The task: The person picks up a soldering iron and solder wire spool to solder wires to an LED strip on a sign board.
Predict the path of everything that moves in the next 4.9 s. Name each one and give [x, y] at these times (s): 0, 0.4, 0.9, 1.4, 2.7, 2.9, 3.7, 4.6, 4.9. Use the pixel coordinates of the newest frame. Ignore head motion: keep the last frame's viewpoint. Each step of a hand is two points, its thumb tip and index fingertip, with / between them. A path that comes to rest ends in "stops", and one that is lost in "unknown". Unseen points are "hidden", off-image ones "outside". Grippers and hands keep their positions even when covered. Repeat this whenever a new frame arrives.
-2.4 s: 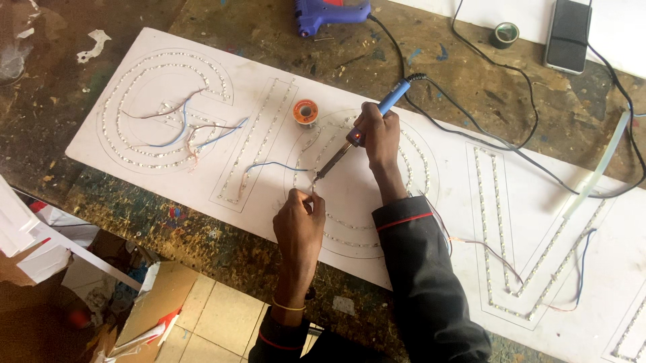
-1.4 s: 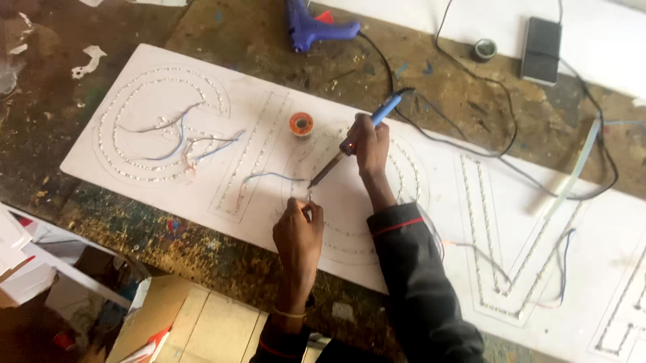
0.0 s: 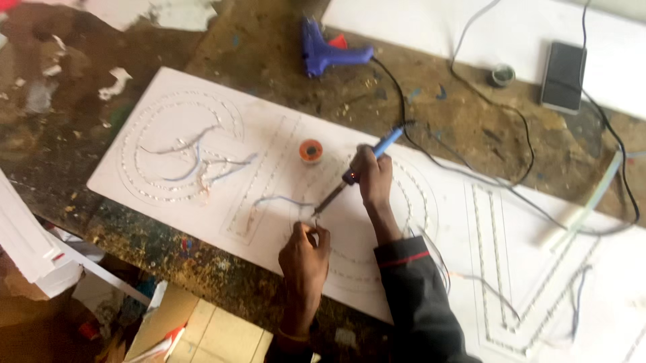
blue soldering iron: [356, 171] [359, 174] [367, 182] [370, 185] [375, 190] [376, 192] [377, 193] [377, 194] [386, 198]
short thin red wire: [316, 225] [320, 227] [325, 253] [325, 263] [316, 256] [314, 257] [312, 256] [309, 256] [295, 260]
left hand: [321, 228]/[315, 235] [322, 234]/[318, 240] [323, 233]/[316, 238] [317, 234]/[313, 241] [314, 232]/[307, 238] [312, 233]/[305, 239] [313, 235]/[307, 239] [311, 236]/[305, 241] [307, 237]/[307, 240]
right hand: [360, 148]/[361, 168] [363, 151]/[363, 171] [374, 162]/[376, 178] [377, 164]/[367, 179] [384, 170]/[374, 182] [385, 171]/[375, 183] [387, 170]/[380, 184] [386, 172]/[376, 185] [406, 176]/[388, 187]

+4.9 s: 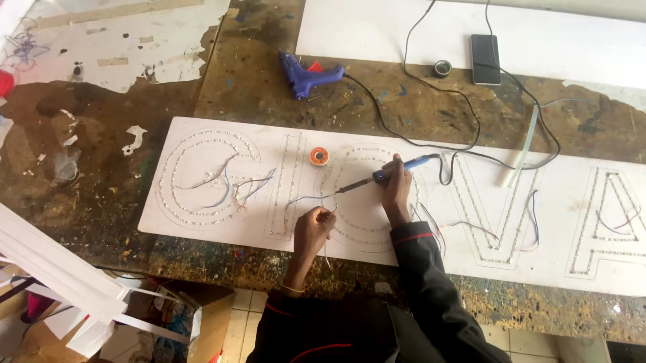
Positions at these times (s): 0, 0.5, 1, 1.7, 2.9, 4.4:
blue soldering iron: [384, 174] [396, 189] [404, 169] [402, 173] [403, 183] [402, 186]
orange solder wire spool: [319, 156] [319, 156] [319, 156] [319, 156] [321, 156] [315, 170]
short thin red wire: [327, 240] [322, 230] [318, 219] [335, 205] [328, 217] [328, 217]
left hand: [335, 217]/[334, 221] [320, 205]/[321, 203] [364, 224]/[365, 226] [336, 213]/[337, 209] [325, 178]/[323, 178] [288, 178]/[297, 176]
right hand: [394, 154]/[383, 166] [414, 173]/[400, 184] [425, 153]/[410, 164] [425, 160]/[411, 167] [426, 167]/[408, 177] [425, 169]/[406, 179]

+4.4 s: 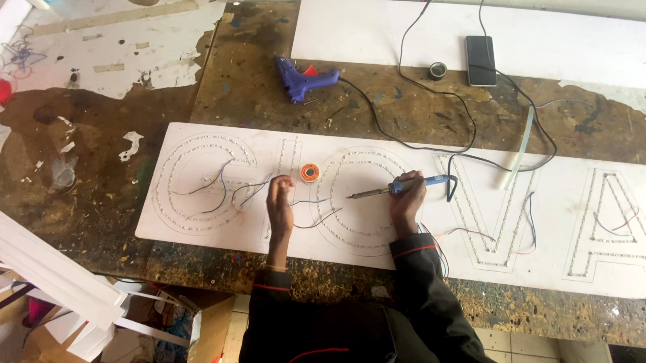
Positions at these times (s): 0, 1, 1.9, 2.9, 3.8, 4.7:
blue soldering iron: [398, 188] [397, 187] [398, 187] [397, 186] [391, 190] [380, 188]
orange solder wire spool: [310, 172] [304, 162] stops
left hand: [283, 181]/[292, 178] [306, 175]/[296, 172] [300, 175]/[302, 172] [306, 174]/[295, 169] [323, 214]/[325, 212] [321, 212]/[323, 211]
right hand: [420, 171]/[401, 181] [418, 170]/[402, 180] [419, 170]/[403, 179] [416, 171]/[403, 179] [404, 172]/[393, 183] [390, 172]/[380, 184]

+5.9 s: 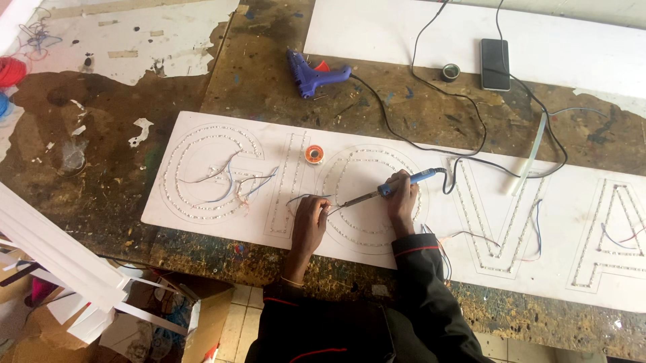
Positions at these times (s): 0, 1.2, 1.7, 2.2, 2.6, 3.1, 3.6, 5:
left hand: [328, 208]/[329, 206] [328, 208]/[330, 206] [329, 208]/[329, 207] [329, 208]/[329, 206] [328, 209]/[329, 207] [328, 207]/[330, 205] [329, 207]/[330, 206] [336, 219]/[329, 215]

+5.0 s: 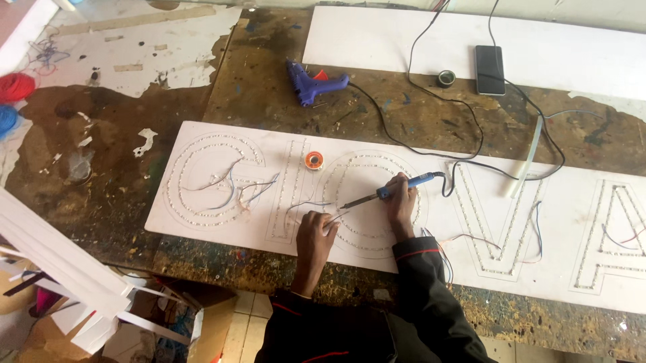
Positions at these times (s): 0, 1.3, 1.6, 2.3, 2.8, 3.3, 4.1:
blue soldering iron: [386, 192] [382, 193] [382, 193] [382, 193] [382, 193] [387, 193] [374, 173]
short thin red wire: [334, 219] [335, 242] [335, 243] [335, 241] [335, 240] [335, 240] [334, 220]
right hand: [399, 173]/[387, 187] [393, 175]/[384, 188] [393, 177]/[384, 188] [392, 176]/[383, 187] [393, 177]/[384, 188] [399, 176]/[386, 184] [373, 153]/[374, 164]

